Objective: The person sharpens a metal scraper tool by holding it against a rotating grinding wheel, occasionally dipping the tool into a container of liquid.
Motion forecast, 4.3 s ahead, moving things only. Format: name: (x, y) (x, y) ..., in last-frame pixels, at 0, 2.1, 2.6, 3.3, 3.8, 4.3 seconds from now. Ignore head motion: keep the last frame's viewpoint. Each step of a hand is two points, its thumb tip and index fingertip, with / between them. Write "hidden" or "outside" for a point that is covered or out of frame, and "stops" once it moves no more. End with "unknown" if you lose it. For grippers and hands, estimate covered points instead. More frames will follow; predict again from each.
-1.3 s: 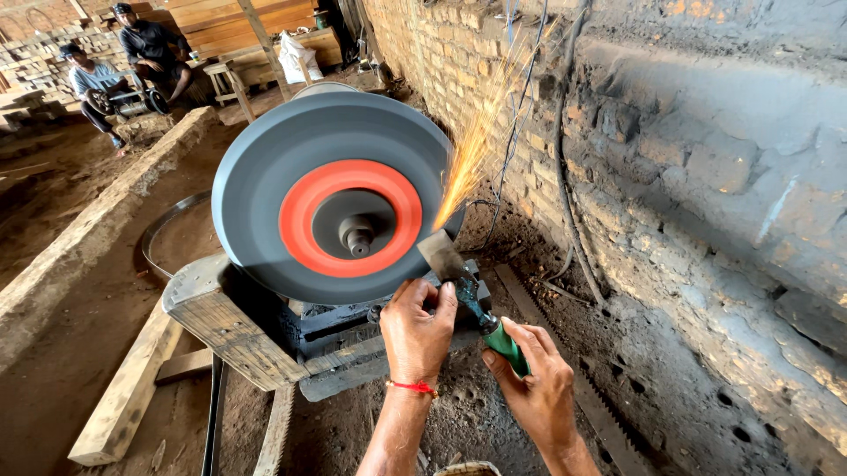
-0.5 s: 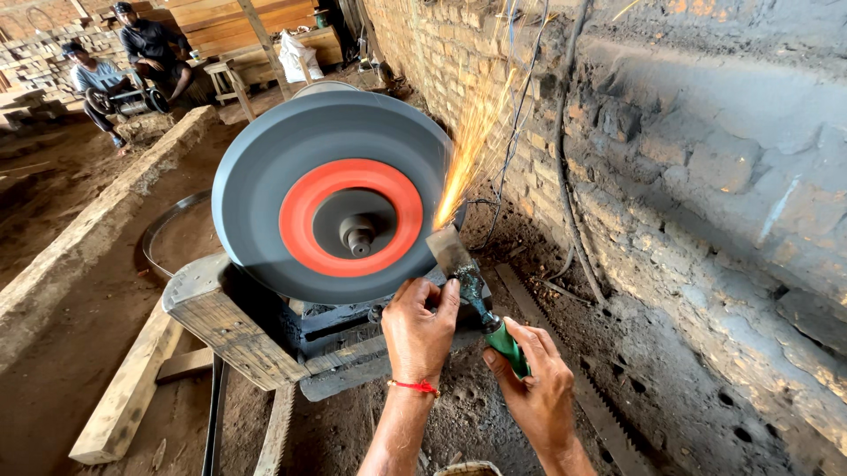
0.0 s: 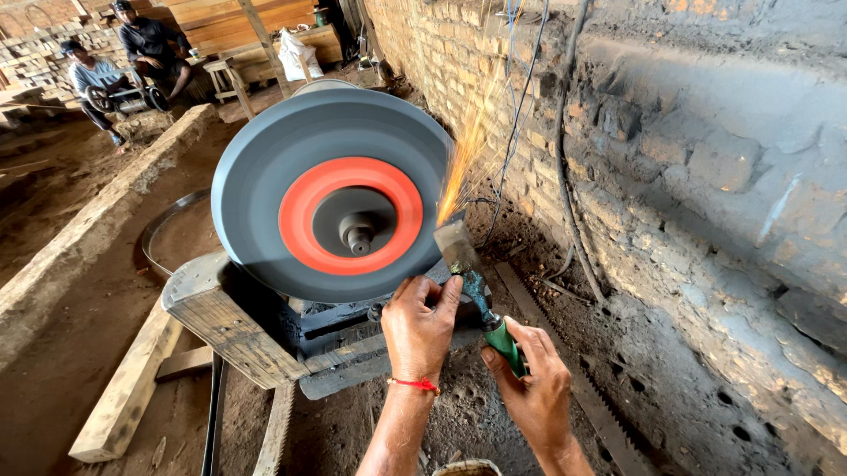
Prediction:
green-handled metal scraper: (478, 296) outside outside outside outside (598, 400)
right hand: (486, 350)/(505, 319) outside outside outside outside (611, 446)/(575, 408)

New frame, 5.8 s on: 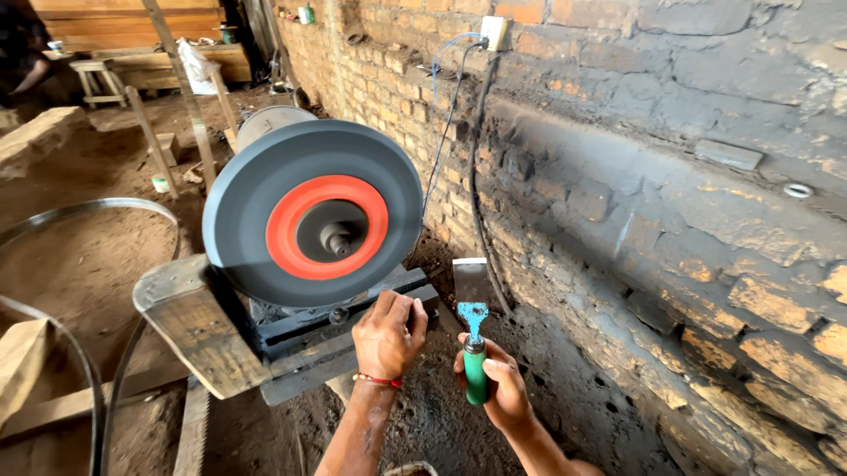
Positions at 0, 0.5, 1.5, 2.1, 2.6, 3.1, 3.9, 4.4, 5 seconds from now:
green-handled metal scraper: (474, 329) (433, 312) (421, 301) (421, 301) (425, 302) (423, 303) stops
right hand: (489, 363)/(461, 339) (432, 359)/(447, 329) (429, 351)/(442, 322) (428, 349)/(440, 323) (428, 350)/(439, 324) (429, 352)/(441, 325) (431, 356)/(439, 331) stops

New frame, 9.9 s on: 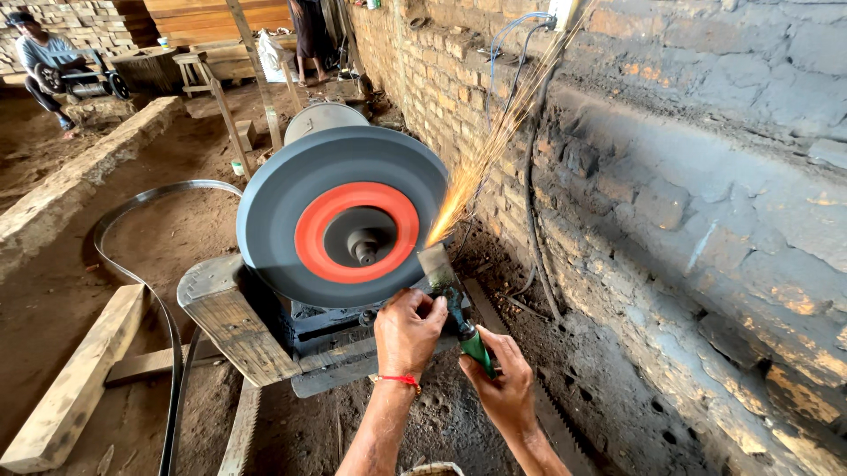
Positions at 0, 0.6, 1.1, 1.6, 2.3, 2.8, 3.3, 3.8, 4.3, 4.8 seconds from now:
green-handled metal scraper: (455, 309) (454, 311) (456, 308) (453, 311) (454, 310) (453, 311) (459, 310) (455, 311) (473, 323) (539, 431)
left hand: (443, 299)/(431, 309) (441, 301)/(430, 310) (444, 299)/(430, 309) (439, 302)/(429, 311) (441, 301)/(430, 311) (439, 302)/(429, 312) (445, 300)/(431, 311) (442, 303)/(430, 312) (449, 302)/(434, 311) (446, 317)/(445, 317)
right hand: (462, 360)/(475, 331) (464, 361)/(475, 332) (462, 360)/(473, 334) (464, 362)/(475, 332) (463, 362)/(474, 333) (465, 360)/(476, 331) (465, 360)/(475, 334) (465, 360)/(477, 332) (477, 367)/(484, 342) (550, 447)/(514, 453)

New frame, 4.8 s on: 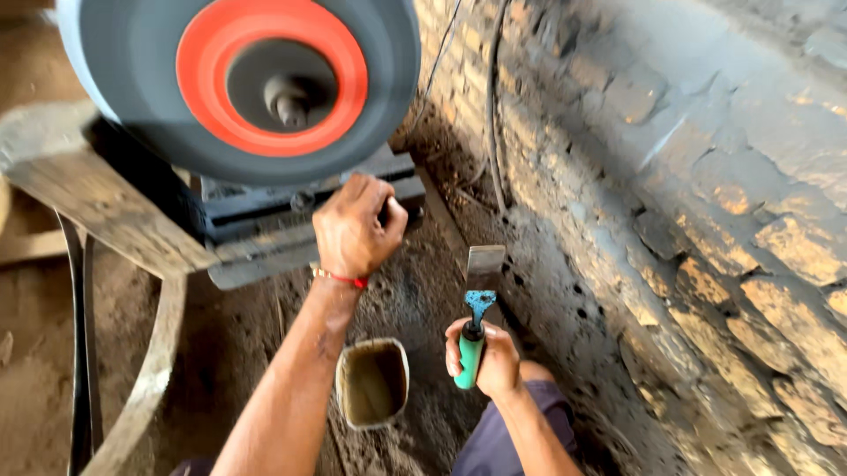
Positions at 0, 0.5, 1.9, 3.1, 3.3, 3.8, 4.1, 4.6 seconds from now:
green-handled metal scraper: (478, 315) (468, 342) (424, 368) (394, 382) (397, 383) (454, 320) (472, 291) (467, 259)
right hand: (487, 329)/(453, 334) (480, 348)/(453, 365) (443, 371)/(430, 389) (410, 383)/(408, 377) (414, 373)/(411, 368) (464, 359)/(474, 333) (486, 321)/(455, 311) (480, 286)/(442, 285)

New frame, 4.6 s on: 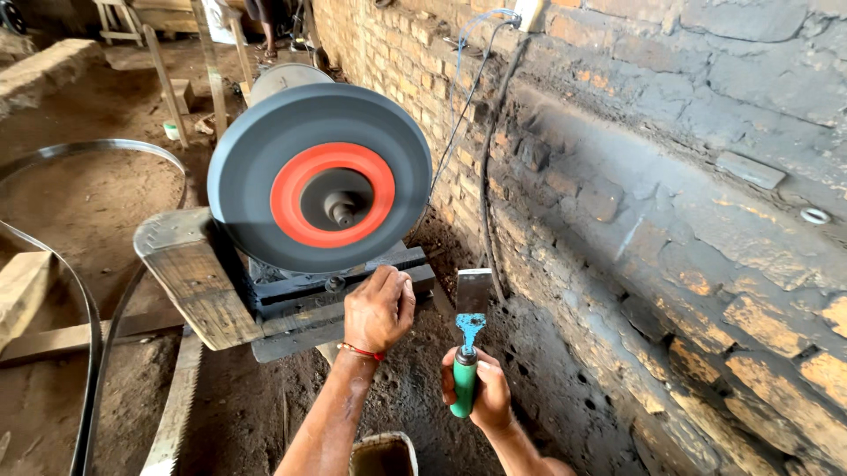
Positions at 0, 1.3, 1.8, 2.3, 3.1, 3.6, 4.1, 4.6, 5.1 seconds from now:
green-handled metal scraper: (468, 340) (417, 287) stops
right hand: (481, 363)/(448, 364) (417, 329)/(429, 309) stops

